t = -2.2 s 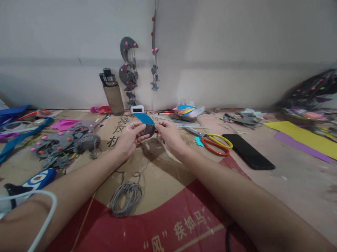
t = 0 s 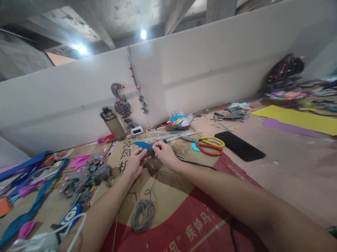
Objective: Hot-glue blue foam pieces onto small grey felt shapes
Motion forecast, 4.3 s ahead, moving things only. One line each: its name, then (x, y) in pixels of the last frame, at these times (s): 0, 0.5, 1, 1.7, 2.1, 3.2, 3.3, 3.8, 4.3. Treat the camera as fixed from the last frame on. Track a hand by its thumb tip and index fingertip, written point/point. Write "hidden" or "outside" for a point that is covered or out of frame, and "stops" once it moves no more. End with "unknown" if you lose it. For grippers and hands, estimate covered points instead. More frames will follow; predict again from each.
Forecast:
blue foam crescent with grey wrapping: (146, 148) (146, 148) (148, 146) (151, 145) (150, 145) (151, 145) (152, 145) (150, 145) (132, 141)
left hand: (147, 150)/(145, 150) (148, 150)/(145, 150) (155, 156)/(150, 150) (148, 150)/(147, 148) (147, 149)/(146, 147) (147, 149)/(147, 146) (147, 149)/(147, 146) (145, 147)/(144, 146) (128, 144)/(129, 144)

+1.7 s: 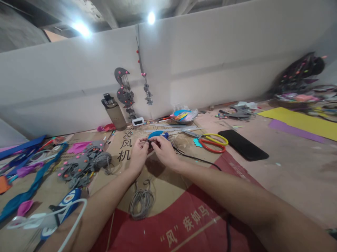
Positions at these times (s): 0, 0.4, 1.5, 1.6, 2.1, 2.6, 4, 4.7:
blue foam crescent with grey wrapping: (153, 137) (152, 136) (153, 137) (154, 136) (152, 136) (133, 131) (137, 133) (138, 133)
blue hot glue gun: (165, 135) (165, 135) (165, 135) (165, 135) (165, 135) (165, 135) (154, 133) (153, 135)
left hand: (150, 141)/(148, 139) (148, 140)/(148, 138) (149, 140)/(149, 137) (149, 140)/(149, 137) (147, 137)/(146, 137) (129, 134)/(129, 134) (135, 135)/(134, 134) (136, 135)/(135, 134)
right hand: (153, 142)/(149, 141) (153, 143)/(150, 140) (154, 141)/(152, 141) (154, 140)/(152, 141) (153, 142)/(151, 144) (155, 139)/(156, 139) (152, 141)/(153, 138) (152, 143)/(152, 141)

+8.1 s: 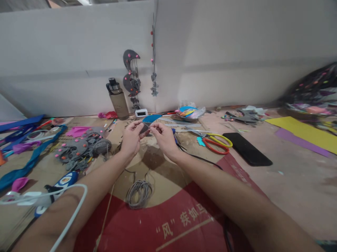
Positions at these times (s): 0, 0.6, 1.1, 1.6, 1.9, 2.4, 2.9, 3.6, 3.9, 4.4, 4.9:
blue foam crescent with grey wrapping: (149, 122) (150, 123) (151, 124) (151, 124) (150, 127) (149, 130) (150, 130) stops
left hand: (144, 123)/(143, 123) (145, 123)/(144, 123) (145, 124)/(144, 125) (145, 126)/(145, 127) (145, 129)/(145, 129) (144, 132)/(144, 131) (144, 131)/(145, 129) (145, 136)/(144, 134) (145, 133)/(146, 130) (146, 130)/(145, 131) (154, 137)/(154, 131)
right hand: (152, 127)/(149, 129) (153, 127)/(152, 130) (157, 124)/(155, 126) (156, 125)/(155, 127) (155, 128)/(155, 130) (153, 131)/(153, 133) (155, 131)/(155, 133) (155, 132)/(155, 134) (156, 131)/(156, 133) (154, 133)/(154, 134) (153, 132)/(152, 133)

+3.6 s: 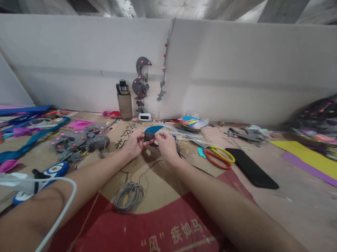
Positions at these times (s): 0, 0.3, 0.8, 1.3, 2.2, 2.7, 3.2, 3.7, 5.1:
left hand: (145, 136)/(144, 134) (146, 133)/(147, 130) (147, 131)/(147, 131) (154, 138)/(156, 132) (152, 136)/(150, 135) (153, 134)/(152, 133) (146, 130)/(145, 131) (147, 131)/(147, 131) (149, 132)/(150, 133)
right hand: (156, 134)/(155, 136) (157, 133)/(157, 135) (155, 134)/(155, 136) (154, 133)/(153, 134) (156, 133)/(160, 130) (157, 133)/(161, 129) (155, 134)/(156, 129) stops

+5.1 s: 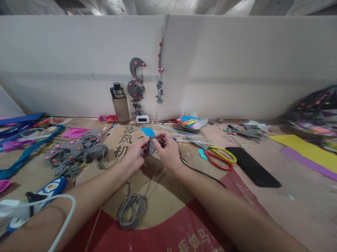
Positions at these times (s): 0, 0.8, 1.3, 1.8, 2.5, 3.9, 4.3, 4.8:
blue foam crescent with grey wrapping: (150, 138) (149, 136) (146, 132) (144, 124) (146, 124) (153, 129) stops
left hand: (149, 138)/(150, 139) (148, 136)/(149, 138) (148, 132)/(148, 134) (144, 127)/(144, 128) (143, 125)/(145, 124) (155, 130)/(155, 132) (153, 127)/(152, 129) (154, 128)/(152, 132)
right hand: (155, 141)/(156, 137) (154, 141)/(158, 132) (156, 139)/(155, 137) (155, 138)/(153, 142) (152, 141)/(150, 146) (160, 131)/(162, 133) (158, 132)/(158, 131) (158, 131)/(158, 130)

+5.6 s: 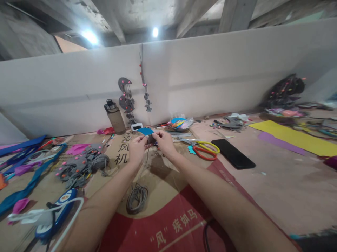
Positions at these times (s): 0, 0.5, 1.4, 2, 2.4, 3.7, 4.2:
blue foam crescent with grey wrapping: (148, 134) (147, 134) (133, 139) (136, 140) (136, 139) (136, 140) (145, 139)
left hand: (149, 136)/(149, 137) (149, 135)/(149, 136) (134, 139)/(133, 141) (136, 140)/(134, 141) (136, 140)/(135, 141) (137, 141)/(136, 142) (146, 143)/(145, 142)
right hand: (153, 134)/(152, 137) (154, 130)/(151, 134) (149, 139)/(146, 146) (135, 160)/(135, 165) (133, 161)/(134, 167) (148, 151)/(144, 152) (147, 147)/(148, 148)

